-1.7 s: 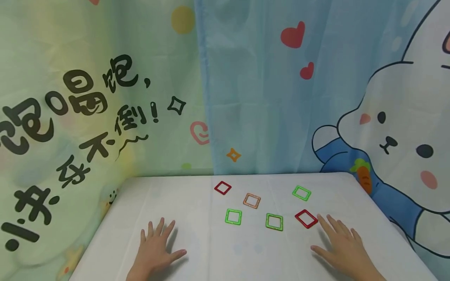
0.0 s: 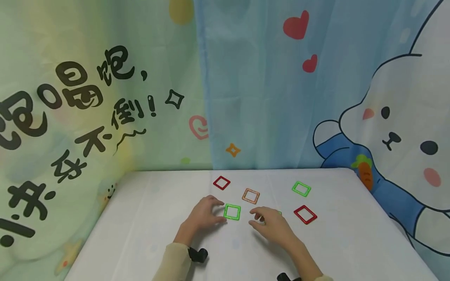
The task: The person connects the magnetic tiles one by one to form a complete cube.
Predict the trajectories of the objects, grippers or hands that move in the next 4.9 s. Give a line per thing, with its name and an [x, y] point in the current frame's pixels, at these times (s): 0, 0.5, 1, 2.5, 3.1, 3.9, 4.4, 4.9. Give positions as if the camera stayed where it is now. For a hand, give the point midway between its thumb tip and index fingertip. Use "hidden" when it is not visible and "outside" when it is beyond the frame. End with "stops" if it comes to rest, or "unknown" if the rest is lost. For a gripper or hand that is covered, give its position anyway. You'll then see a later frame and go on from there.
green square magnetic tile: [232, 212] [232, 212] [232, 214] [230, 232] stops
green and red square magnetic tile: [273, 218] [273, 218] [273, 218] [273, 218] [274, 217] [250, 217] [234, 217] [230, 219]
left hand: [240, 207] [243, 206] [243, 210] [240, 226] stops
right hand: [263, 212] [268, 211] [286, 201] [290, 214] [290, 214] [268, 212] [253, 211] [249, 212]

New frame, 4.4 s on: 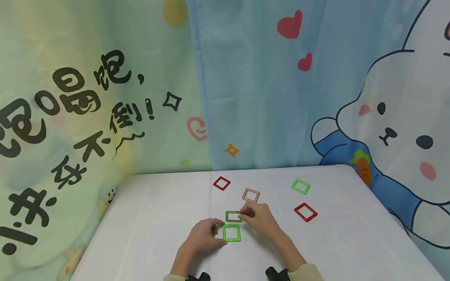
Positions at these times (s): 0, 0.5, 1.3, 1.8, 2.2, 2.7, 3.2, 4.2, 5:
red square magnetic tile: [306, 212] [306, 212] [306, 212] [306, 212] [306, 212] [306, 212] [306, 212] [306, 213] [297, 215]
right hand: [253, 210] [249, 211] [249, 211] [248, 211] [249, 211] [248, 212] [276, 207] [321, 211] [315, 207]

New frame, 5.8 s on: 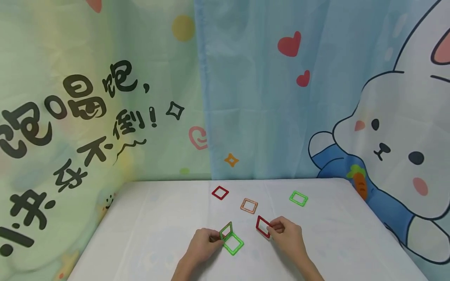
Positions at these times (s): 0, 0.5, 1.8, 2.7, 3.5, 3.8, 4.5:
green and red square magnetic tile: [226, 231] [226, 231] [227, 232] [227, 234] [224, 234] [223, 236] [228, 250]
red square magnetic tile: [264, 227] [246, 229] [240, 233] [237, 230] [234, 229] [231, 229] [229, 234]
left hand: [239, 234] [239, 233] [239, 233] [237, 232] [241, 222] [239, 223] [239, 235]
right hand: [280, 221] [264, 223] [258, 228] [256, 222] [252, 222] [250, 222] [246, 223]

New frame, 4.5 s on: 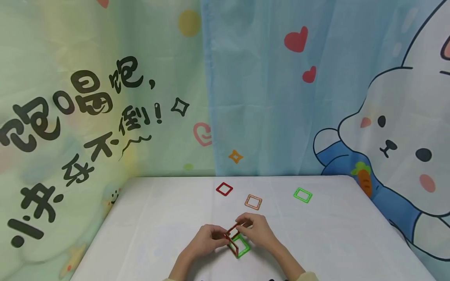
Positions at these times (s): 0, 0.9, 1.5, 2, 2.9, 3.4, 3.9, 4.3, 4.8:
green square magnetic tile: [303, 195] [303, 195] [303, 196] [303, 196] [303, 197] [296, 197] [281, 201] [266, 213] [253, 226]
right hand: [250, 219] [250, 220] [300, 188] [318, 188] [317, 191] [311, 189] [296, 196] [282, 207] [269, 220]

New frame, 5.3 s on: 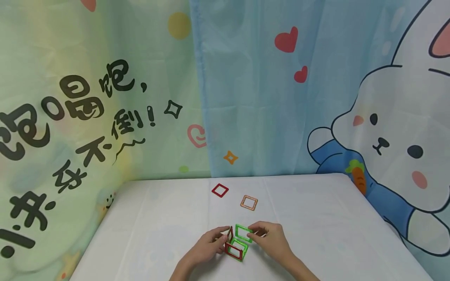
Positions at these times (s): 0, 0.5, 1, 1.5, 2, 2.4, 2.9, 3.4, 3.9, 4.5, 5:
green and red square magnetic tile: [233, 251] [234, 252] [235, 252] [234, 252] [234, 252] [235, 252] [237, 252] [239, 251] [240, 250] [243, 246] [244, 246]
red square magnetic tile: [230, 236] [230, 236] [231, 236] [232, 236] [232, 237] [232, 237] [231, 238] [231, 238] [230, 241] [231, 244] [232, 245]
green square magnetic tile: [244, 233] [242, 235] [242, 236] [242, 236] [243, 237] [243, 237] [241, 236] [240, 235] [237, 234] [234, 232] [233, 231]
right hand: [261, 226] [259, 228] [258, 228] [259, 230] [259, 232] [260, 232] [258, 229] [256, 226] [253, 223] [249, 219] [249, 216]

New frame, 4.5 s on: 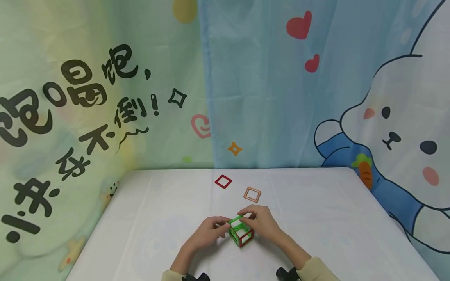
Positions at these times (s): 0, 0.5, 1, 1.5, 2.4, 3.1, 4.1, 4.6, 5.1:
green square magnetic tile: [242, 237] [242, 236] [238, 235] [232, 234] stops
green square magnetic tile: [237, 224] [236, 223] [231, 224] [224, 226] stops
red square magnetic tile: [224, 181] [224, 181] [224, 181] [223, 181] [221, 181] [231, 191] [240, 213] [236, 218] [235, 220]
left hand: [246, 217] [246, 218] [242, 219] [236, 222] stops
right hand: [253, 212] [252, 209] [252, 185] [243, 180] [239, 176] [248, 186] [257, 207] [254, 209] [251, 211]

